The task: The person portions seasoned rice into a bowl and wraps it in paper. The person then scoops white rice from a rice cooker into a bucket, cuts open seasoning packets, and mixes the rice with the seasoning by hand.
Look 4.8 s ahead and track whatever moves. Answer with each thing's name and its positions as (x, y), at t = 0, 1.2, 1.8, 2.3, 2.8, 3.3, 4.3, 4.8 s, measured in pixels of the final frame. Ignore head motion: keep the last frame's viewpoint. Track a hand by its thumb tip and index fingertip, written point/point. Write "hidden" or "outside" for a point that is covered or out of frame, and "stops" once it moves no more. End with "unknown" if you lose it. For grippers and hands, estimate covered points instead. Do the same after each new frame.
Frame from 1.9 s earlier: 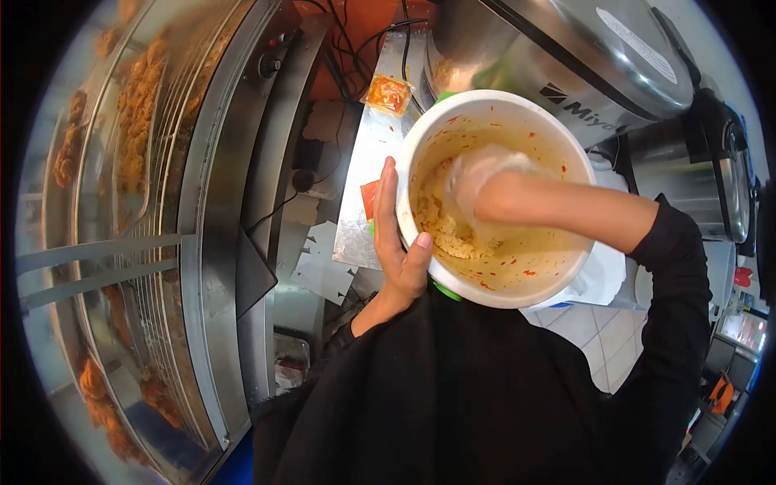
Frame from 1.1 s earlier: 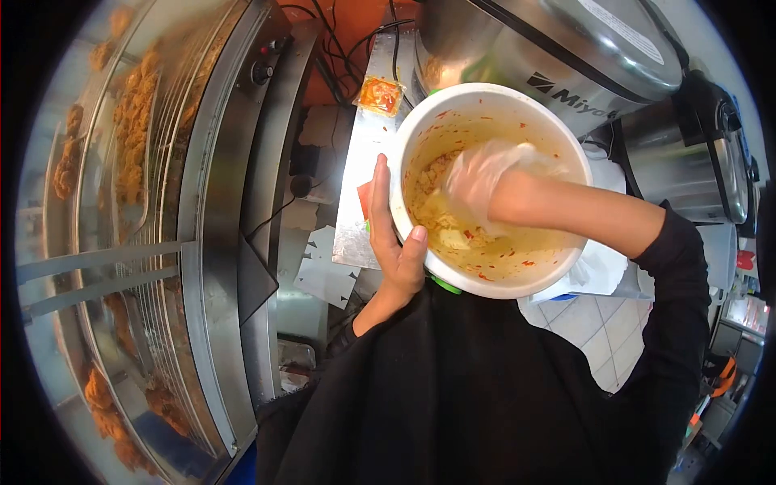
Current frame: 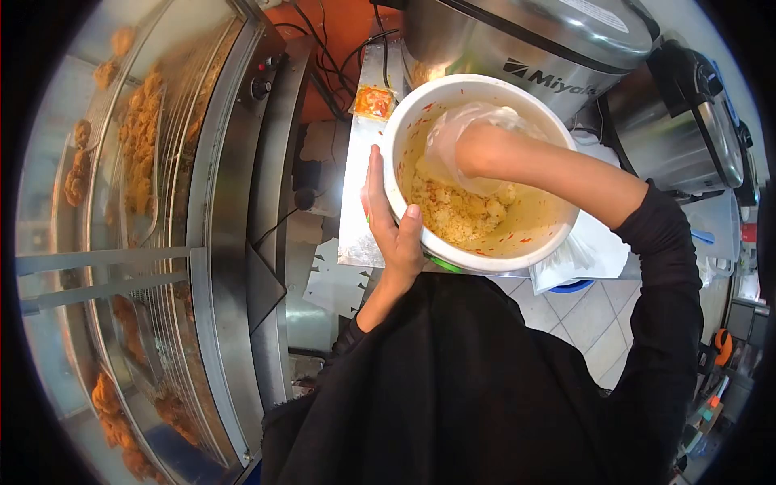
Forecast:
pale yellow rice paddle: hidden (697, 293) (676, 334) (682, 322) (751, 287) (467, 180) (502, 158) (523, 145)
small cream bowl: hidden (596, 93) (596, 93) (583, 87) (680, 204) (358, 182) (398, 186) (394, 190)
left hand: (415, 206)/(374, 154) (630, 283)/(637, 261) (616, 141)/(609, 121) (586, 92)/(579, 63) (668, 232)/(680, 179) (384, 242)/(347, 182) (448, 255)/(401, 193) (421, 256)/(327, 192)
right hand: (468, 170)/(468, 163) (692, 309)/(691, 297) (672, 343)/(666, 343) (681, 313)/(679, 311) (724, 260)/(726, 250) (500, 171)/(475, 146) (472, 203)/(463, 195) (568, 144)/(545, 127)

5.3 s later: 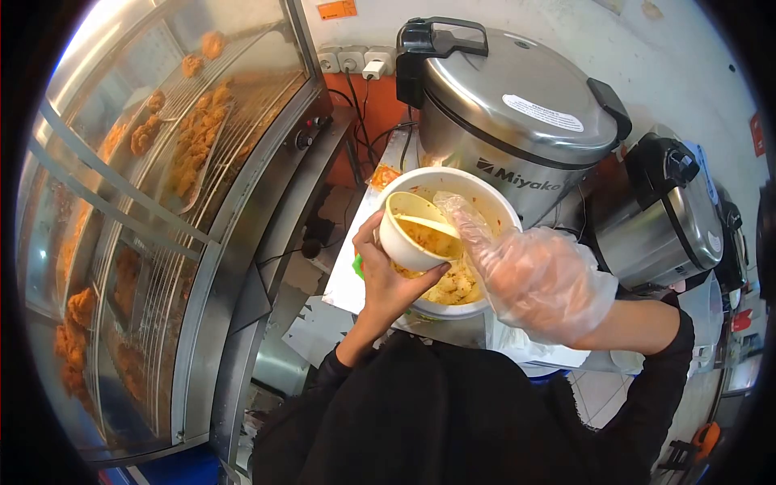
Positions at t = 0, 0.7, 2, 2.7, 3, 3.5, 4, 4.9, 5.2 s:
pale yellow rice paddle: (430, 226) (543, 179) hidden (421, 271) (423, 270) (443, 253) (468, 233) (490, 170) (449, 252)
small cream bowl: (418, 232) (359, 224) (390, 202) (386, 197) (370, 199) (374, 198) (363, 203) (416, 226) (381, 200)
left hand: (447, 264)/(382, 214) (417, 252)/(345, 235) (419, 231)/(349, 198) (413, 227)/(351, 195) (397, 226)/(338, 200) (380, 227)/(334, 199) (370, 232)/(324, 205) (449, 261)/(374, 213) (419, 233)/(344, 194)
right hand: (494, 268)/(468, 224) (485, 230)/(494, 210) (431, 229)/(431, 222) (452, 269)/(449, 266) (454, 271)/(454, 269) (470, 276)/(468, 275) (508, 230)/(480, 220) (543, 233)/(525, 177) (478, 259)/(465, 251)

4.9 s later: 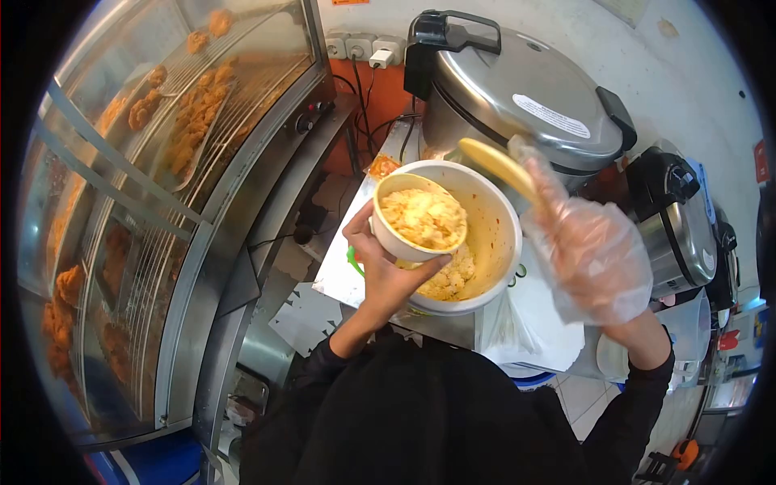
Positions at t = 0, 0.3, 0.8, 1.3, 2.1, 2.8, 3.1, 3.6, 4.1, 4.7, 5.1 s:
pale yellow rice paddle: (500, 167) (446, 247) hidden hidden (487, 182) (481, 177) (457, 224) hidden hidden (413, 250) (448, 219)
small cream bowl: (418, 218) (388, 192) (387, 235) (377, 237) (389, 215) (422, 212) (390, 203) (378, 214) (373, 214) (363, 205) (342, 204)
left hand: (448, 256)/(375, 203) (420, 226)/(344, 180) (415, 272)/(356, 232) (421, 291)/(380, 239) (415, 257)/(350, 196) (450, 253)/(382, 192) (419, 240)/(350, 193) (400, 248)/(339, 214) (389, 250)/(337, 212) (378, 239)/(328, 200) (360, 238)/(307, 201)
right hand: (547, 236)/(535, 178) (475, 256)/(462, 248) (465, 296)/(462, 295) (416, 274)/(420, 276) (517, 188)/(504, 190) (525, 250)/(518, 176) (470, 236)/(463, 216) (454, 239)/(454, 225) (438, 233)/(436, 229) (435, 247)/(435, 239) (473, 230)/(462, 206)

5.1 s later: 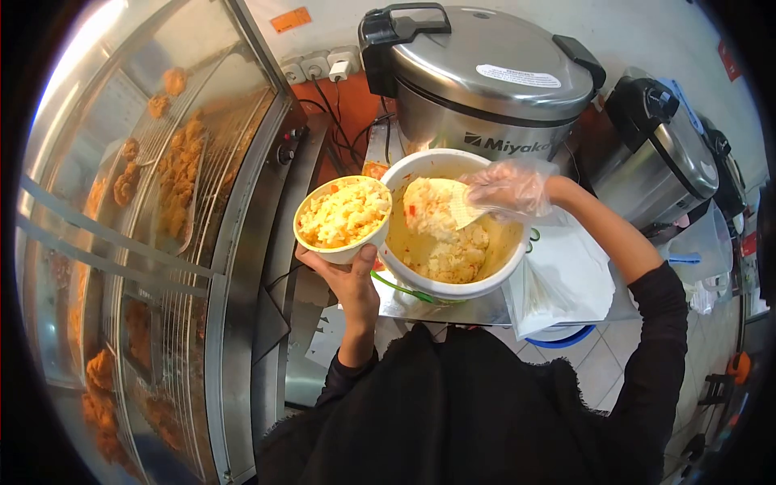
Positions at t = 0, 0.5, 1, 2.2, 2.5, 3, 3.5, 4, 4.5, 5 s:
pale yellow rice paddle: (449, 204) (480, 172) (454, 205) hidden hidden hidden (442, 264) (442, 257) (443, 249) (443, 239)
small cream bowl: (343, 218) (391, 223) (393, 219) (384, 226) (384, 220) (385, 208) (383, 207) (377, 218) (380, 219) (362, 198)
left hand: (370, 244)/(309, 225) (420, 246)/(349, 221) (425, 240)/(352, 219) (405, 249)/(342, 234) (417, 243)/(345, 226) (429, 230)/(342, 210) (425, 228)/(342, 213) (420, 238)/(342, 225) (420, 239)/(342, 224) (394, 220)/(324, 211)
right hand: (476, 207)/(459, 188) (510, 185)/(497, 168) (478, 202)/(465, 186) (456, 237)/(449, 236) (450, 236)/(443, 233) (458, 255)/(449, 251) (436, 238)/(437, 242) (455, 242)/(455, 240) (457, 259)/(455, 258) (454, 220)/(451, 221)

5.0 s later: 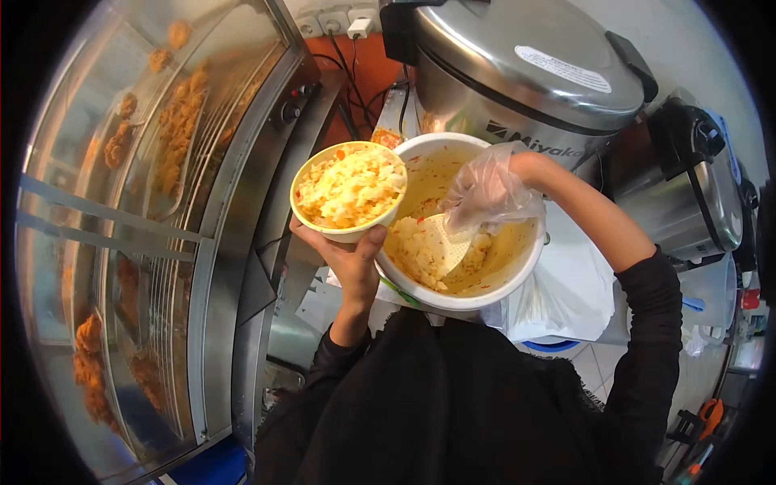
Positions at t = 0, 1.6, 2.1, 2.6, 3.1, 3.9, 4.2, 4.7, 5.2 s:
pale yellow rice paddle: (441, 242) (517, 159) (495, 201) (475, 200) (501, 189) hidden hidden hidden hidden
small cream bowl: (348, 190) (424, 211) (429, 227) (405, 235) (366, 198) (390, 179) (386, 179) (384, 180) (382, 191)
left hand: (380, 226)/(307, 197) (468, 260)/(365, 204) (467, 280)/(378, 212) (445, 282)/(353, 220) (403, 250)/(324, 182) (418, 234)/(340, 160) (420, 232)/(337, 158) (419, 234)/(336, 160) (402, 240)/(348, 181)
right hand: (457, 225)/(455, 221) (561, 194)/(540, 184) (527, 233)/(521, 232) (490, 250)/(484, 237) (516, 210)/(515, 188) (478, 245)/(472, 238) (459, 249)/(457, 246) (458, 256)/(458, 252) (442, 239)/(442, 236)

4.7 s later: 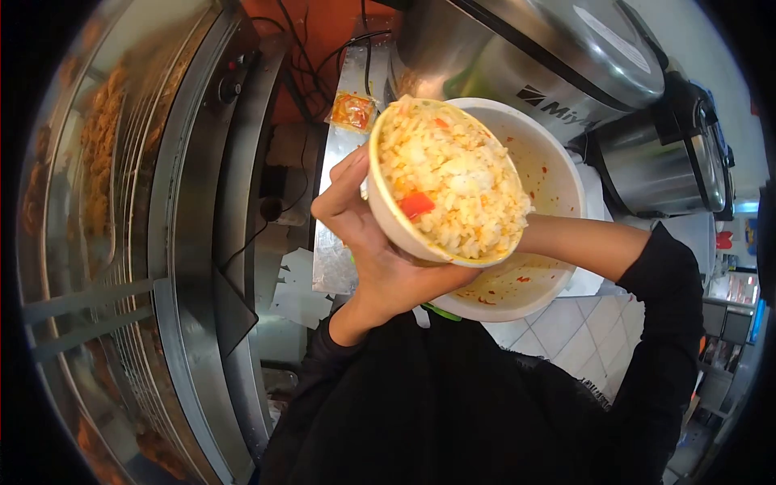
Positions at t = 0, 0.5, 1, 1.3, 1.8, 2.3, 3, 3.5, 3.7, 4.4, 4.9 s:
pale yellow rice paddle: hidden hidden (472, 209) (554, 114) (516, 134) (519, 191) (497, 223) (485, 241) (485, 241) hidden hidden
small cream bowl: (446, 183) (422, 191) (355, 182) (505, 199) (545, 188) (549, 241) (505, 280) (639, 314) (642, 295) (623, 255) (628, 258)
white wrapping paper sheet: (590, 204) (590, 204) (590, 204) (590, 204) (590, 204) (590, 204) (590, 204) (590, 204) (590, 204) (586, 238) (579, 240)
left hand: (491, 252)/(365, 157) (459, 258)/(369, 183) (414, 267)/(295, 180) (536, 255)/(429, 163) (562, 236)/(500, 162) (551, 283)/(519, 240) (527, 336)/(424, 253) (617, 336)/(646, 287) (588, 303)/(593, 260) (579, 250)/(577, 234) (593, 263)/(595, 234)
right hand: (480, 241)/(476, 235) (456, 223)/(454, 219) (558, 217)/(524, 182) (650, 186)/(631, 117) (631, 255)/(650, 182) (615, 274)/(582, 244) (558, 208)/(531, 188) (625, 324)/(633, 279) (648, 304)/(641, 280) (636, 254)/(626, 246) (641, 255)/(631, 246)

